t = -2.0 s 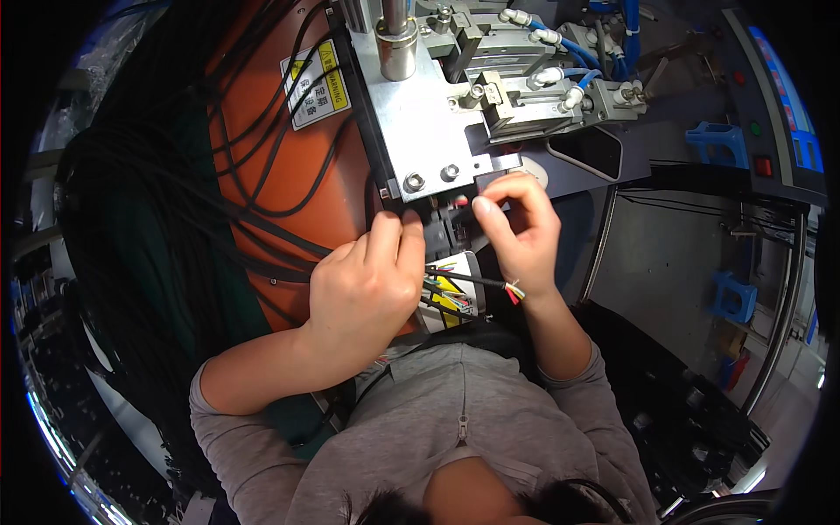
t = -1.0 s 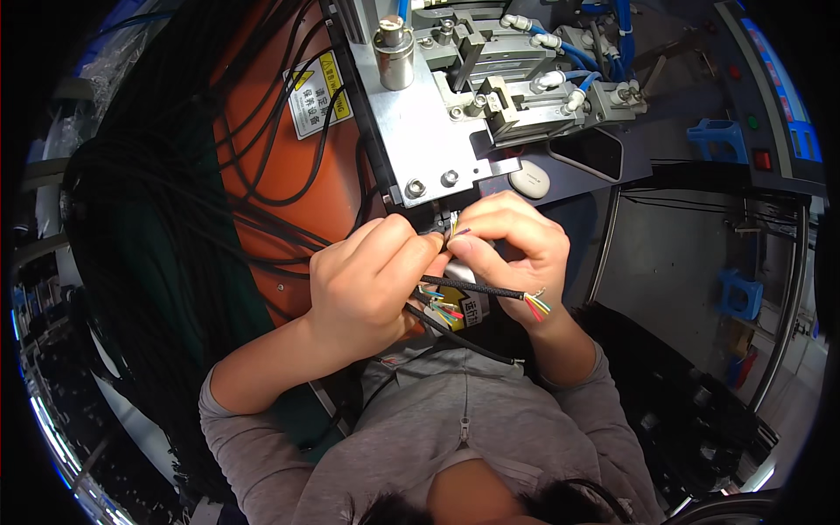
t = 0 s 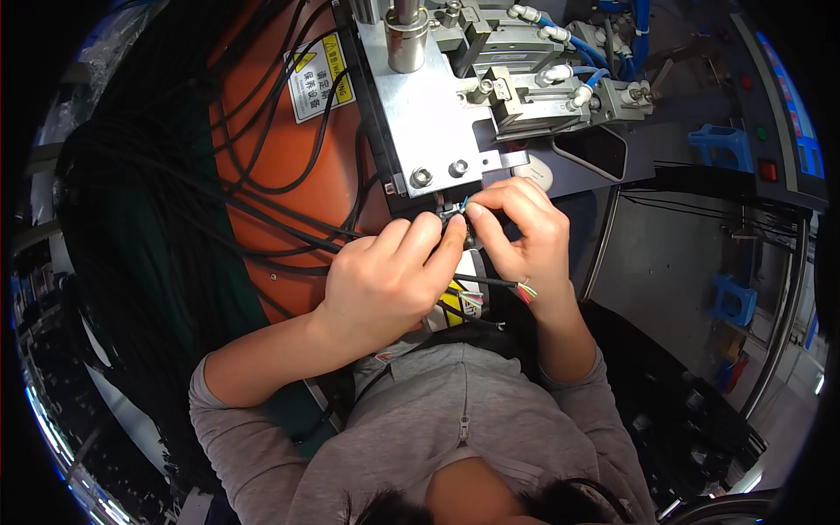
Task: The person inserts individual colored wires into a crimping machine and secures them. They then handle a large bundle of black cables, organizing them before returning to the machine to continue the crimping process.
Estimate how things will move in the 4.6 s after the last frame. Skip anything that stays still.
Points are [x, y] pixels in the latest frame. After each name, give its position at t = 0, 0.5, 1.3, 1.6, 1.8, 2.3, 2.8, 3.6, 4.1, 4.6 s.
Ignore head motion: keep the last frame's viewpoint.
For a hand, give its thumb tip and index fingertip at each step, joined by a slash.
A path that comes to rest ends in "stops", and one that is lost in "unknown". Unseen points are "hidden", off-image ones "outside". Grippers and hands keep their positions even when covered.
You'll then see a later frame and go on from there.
left hand: [426, 250]/[455, 221] [422, 241]/[450, 213] [441, 250]/[442, 217] [459, 269]/[459, 232] [459, 263]/[447, 241] [441, 258]/[439, 248] [441, 257]/[457, 232] [422, 241]/[455, 214] [434, 243]/[461, 213] [411, 244]/[428, 225]
right hand: [474, 208]/[480, 206] [471, 205]/[474, 212] [503, 243]/[513, 221] [473, 245]/[487, 221] [465, 240]/[472, 223] [463, 235]/[481, 227] [481, 232]/[488, 229] [472, 207]/[478, 209] [471, 208]/[479, 211] [458, 201]/[463, 206]

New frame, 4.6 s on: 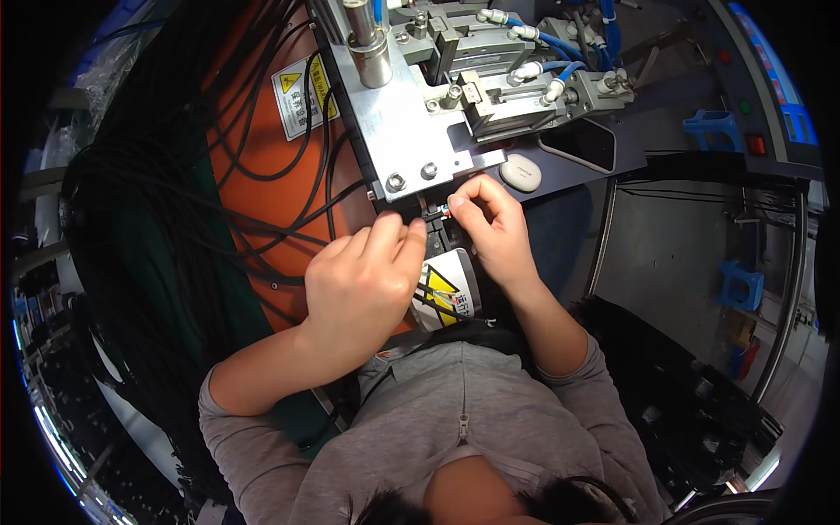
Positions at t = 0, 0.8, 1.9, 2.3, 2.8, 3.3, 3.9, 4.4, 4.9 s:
left hand: [401, 248]/[416, 228] [438, 267]/[443, 236] [430, 253]/[438, 227] [426, 263]/[445, 232] [421, 249]/[432, 219] [418, 239]/[428, 217] [387, 247]/[392, 223] [440, 265]/[438, 239] [434, 260]/[425, 247]
right hand: [446, 204]/[452, 208] [461, 268]/[478, 249] [453, 231]/[468, 227] [469, 221]/[469, 216] [459, 209]/[464, 210] [454, 207]/[454, 203] [447, 271]/[439, 252] [448, 264]/[466, 240] [445, 240]/[458, 230]

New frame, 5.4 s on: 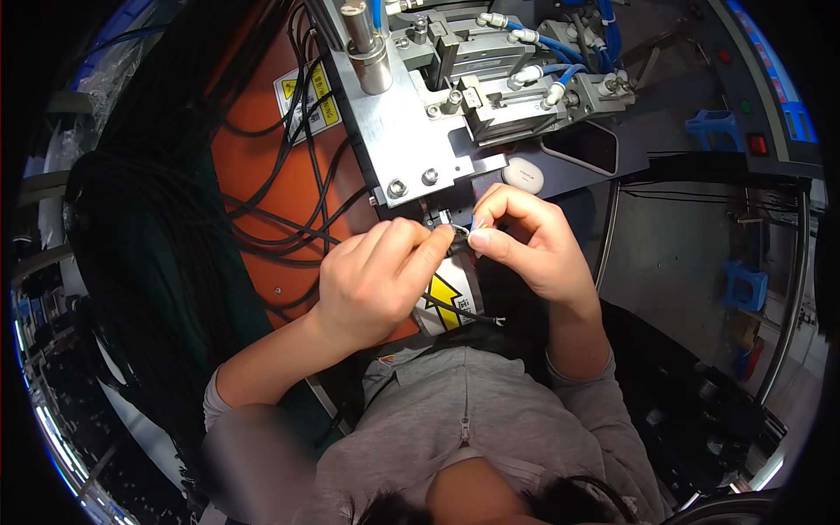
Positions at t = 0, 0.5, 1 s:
right hand: [469, 239]/[479, 238] [463, 214]/[467, 212] [459, 213]/[465, 214]

